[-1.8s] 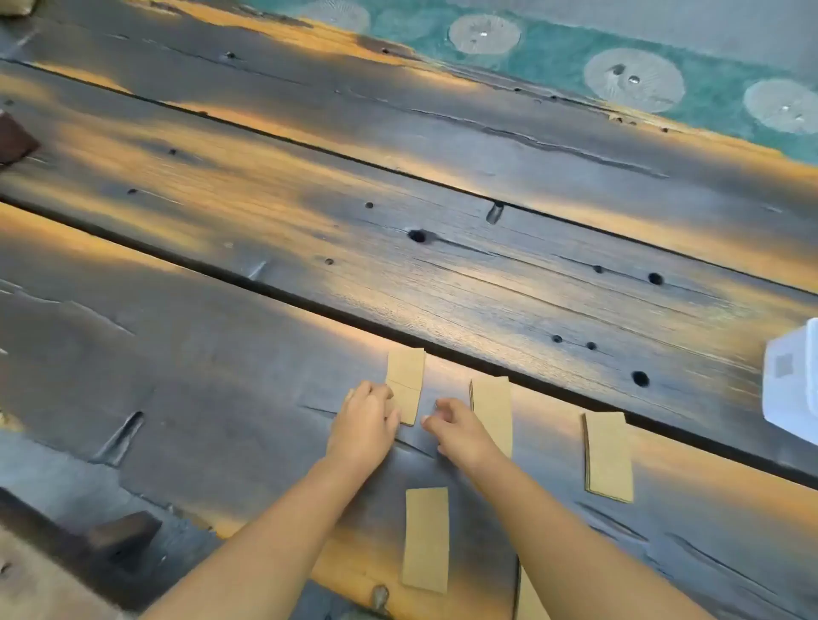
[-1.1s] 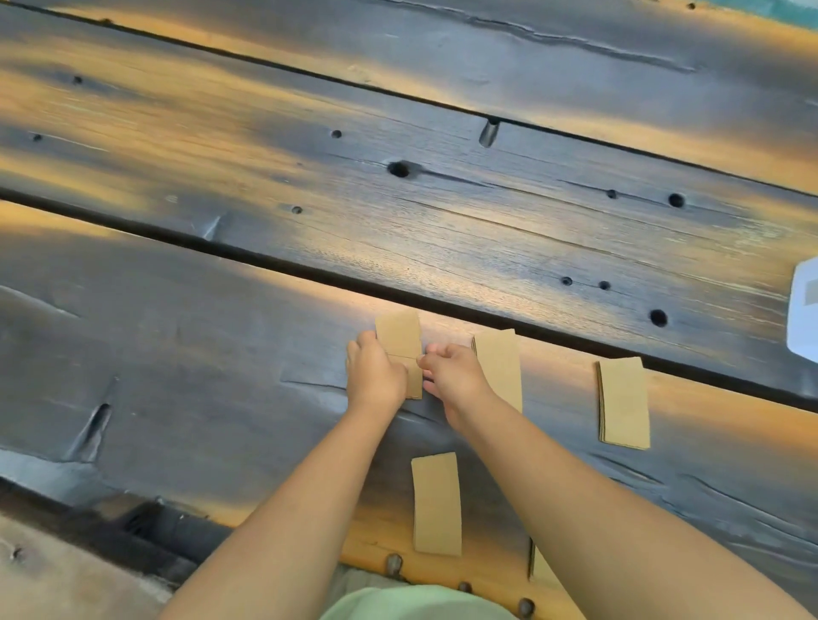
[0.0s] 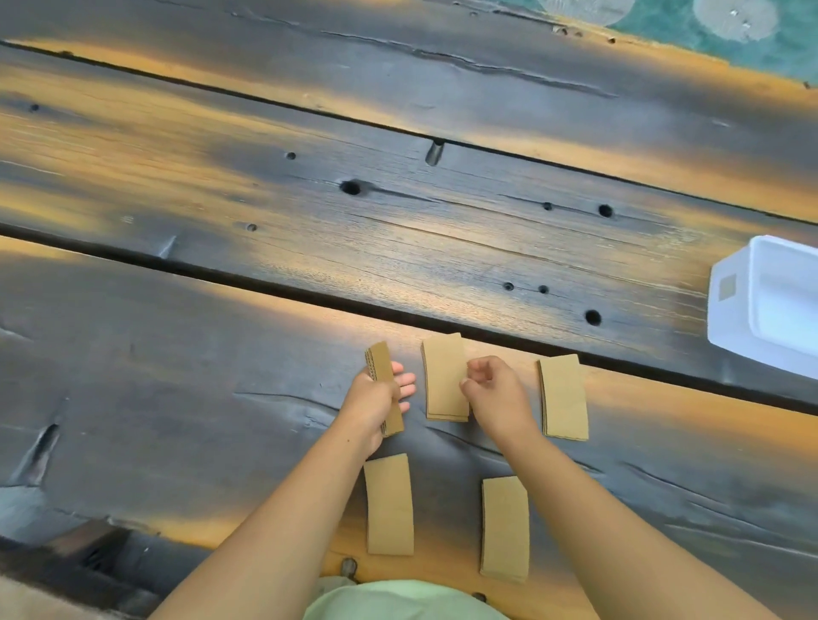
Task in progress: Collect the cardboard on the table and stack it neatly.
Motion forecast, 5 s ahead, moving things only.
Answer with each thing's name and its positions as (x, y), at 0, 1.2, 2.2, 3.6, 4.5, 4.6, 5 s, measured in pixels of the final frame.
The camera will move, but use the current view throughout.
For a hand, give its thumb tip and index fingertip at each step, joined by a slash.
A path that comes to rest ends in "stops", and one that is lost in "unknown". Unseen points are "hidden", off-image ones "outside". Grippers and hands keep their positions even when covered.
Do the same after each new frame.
brown cardboard stack: (383, 386) (399, 383) (529, 413) (541, 411) (407, 523) (383, 523) (334, 520)
brown cardboard pile: (445, 376) (466, 397) hidden hidden hidden hidden hidden
brown cardboard pile: (564, 398) (564, 398) (572, 390) (581, 412) hidden hidden hidden
left hand: (398, 400)/(406, 374) (424, 382)/(421, 367) (535, 425)/(546, 398) (566, 376)/(557, 392) (437, 505)/(435, 483) (413, 513)/(414, 497) (352, 514)/(353, 500)
right hand: (465, 382)/(467, 367) (481, 397)/(478, 391) (560, 409)/(565, 398) (603, 408)/(588, 406) (421, 489)/(437, 472) (403, 494)/(420, 478) (412, 512)/(425, 510)

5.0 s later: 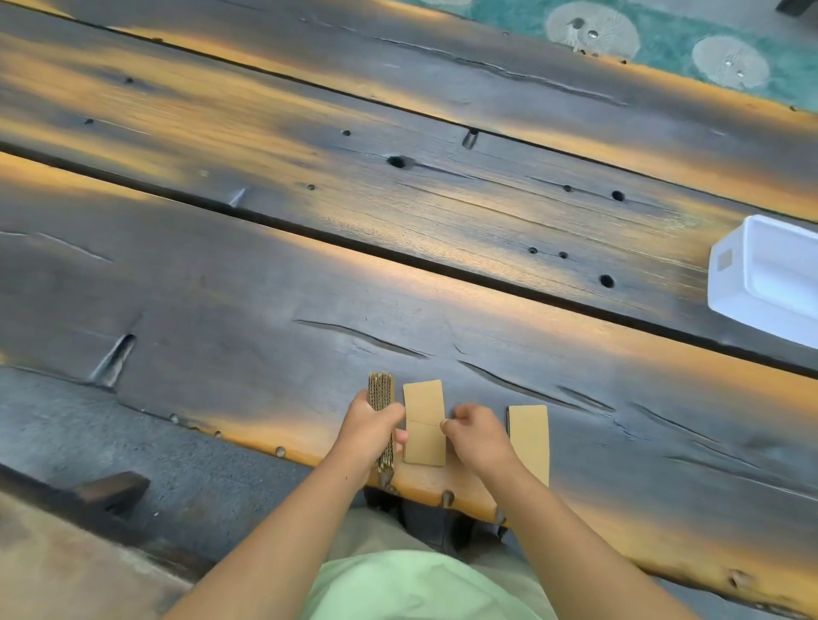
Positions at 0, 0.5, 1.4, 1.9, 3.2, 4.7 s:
brown cardboard stack: (381, 415) (377, 429) (442, 400) (497, 413) (493, 442) (593, 374)
brown cardboard pile: (424, 423) (423, 424) (480, 402) hidden hidden hidden
left hand: (396, 414)/(394, 407) (393, 419)/(397, 424) (481, 382)/(479, 383) (534, 403)/(524, 401) (521, 426)/(508, 427) (643, 376)/(625, 374)
right hand: (445, 423)/(454, 428) (441, 424)/(440, 423) (484, 397)/(477, 397) (517, 406)/(515, 405) (551, 439)/(546, 442) (625, 380)/(610, 396)

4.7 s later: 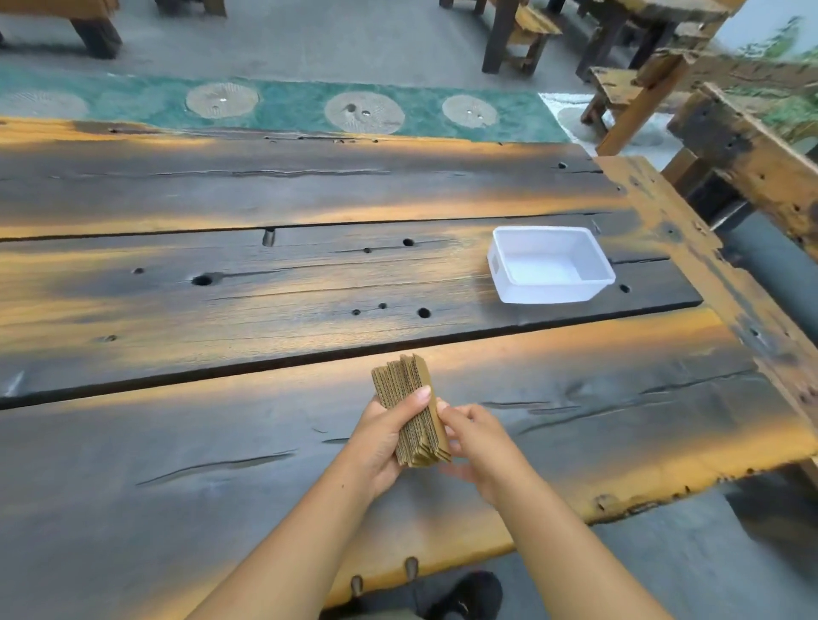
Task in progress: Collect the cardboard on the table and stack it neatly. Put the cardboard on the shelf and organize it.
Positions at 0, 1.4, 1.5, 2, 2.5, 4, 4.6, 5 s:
brown cardboard stack: (412, 410) outside outside outside hidden hidden hidden hidden
left hand: (436, 398)/(435, 398) outside outside outside unknown
right hand: (435, 403)/(435, 420) outside outside outside unknown

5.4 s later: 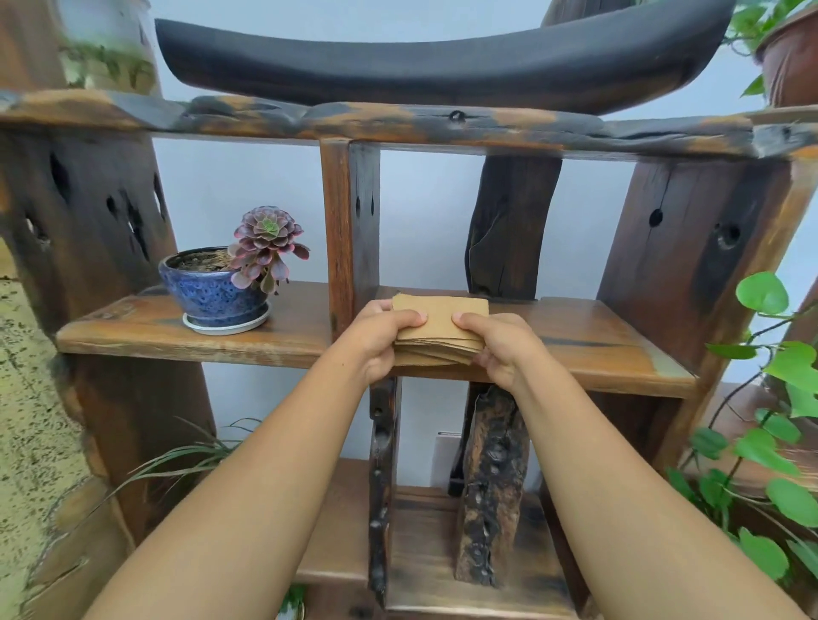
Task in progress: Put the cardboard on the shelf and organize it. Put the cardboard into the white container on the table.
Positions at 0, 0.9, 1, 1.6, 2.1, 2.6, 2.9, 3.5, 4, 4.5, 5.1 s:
brown cardboard stack: (438, 327) outside hidden hidden hidden hidden hidden hidden hidden hidden hidden
left hand: (427, 322)/(421, 312) outside unknown
right hand: (449, 322)/(453, 326) outside unknown

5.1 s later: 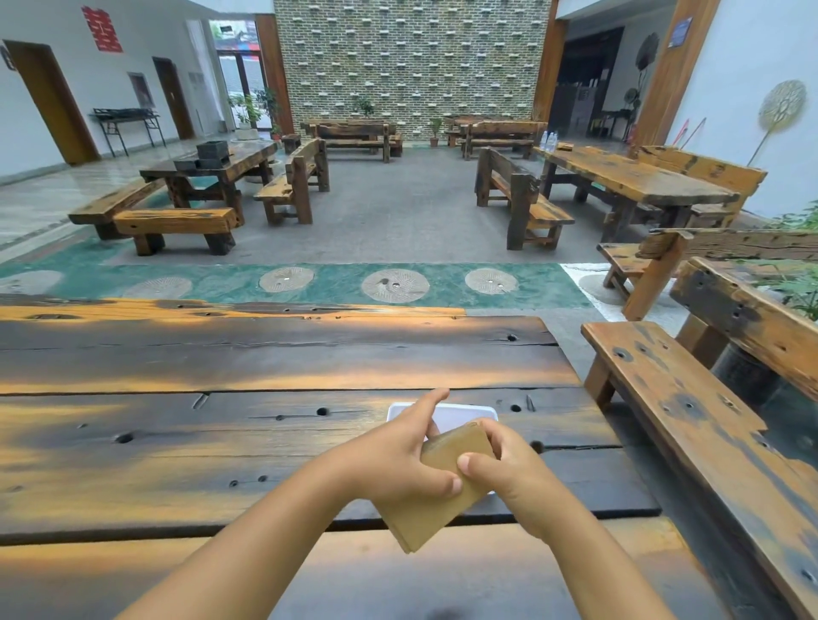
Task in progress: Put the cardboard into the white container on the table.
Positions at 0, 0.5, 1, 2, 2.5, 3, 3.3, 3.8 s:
brown cardboard stack: (435, 486) (455, 469) (457, 472) (440, 447) (440, 426) stops
left hand: (461, 479)/(455, 386) (446, 481)/(419, 447) (446, 468)/(421, 420) (420, 436)/(416, 420) (424, 421)/(421, 421) (427, 427)/(425, 427) (428, 425)/(428, 427) (428, 420)/(425, 435)
right hand: (460, 467)/(456, 455) (481, 459)/(476, 442) (476, 468)/(464, 448) (458, 444)/(453, 425) (453, 424)/(455, 422) (448, 429)/(450, 431) (449, 430)/(451, 436) (447, 423)/(452, 433)

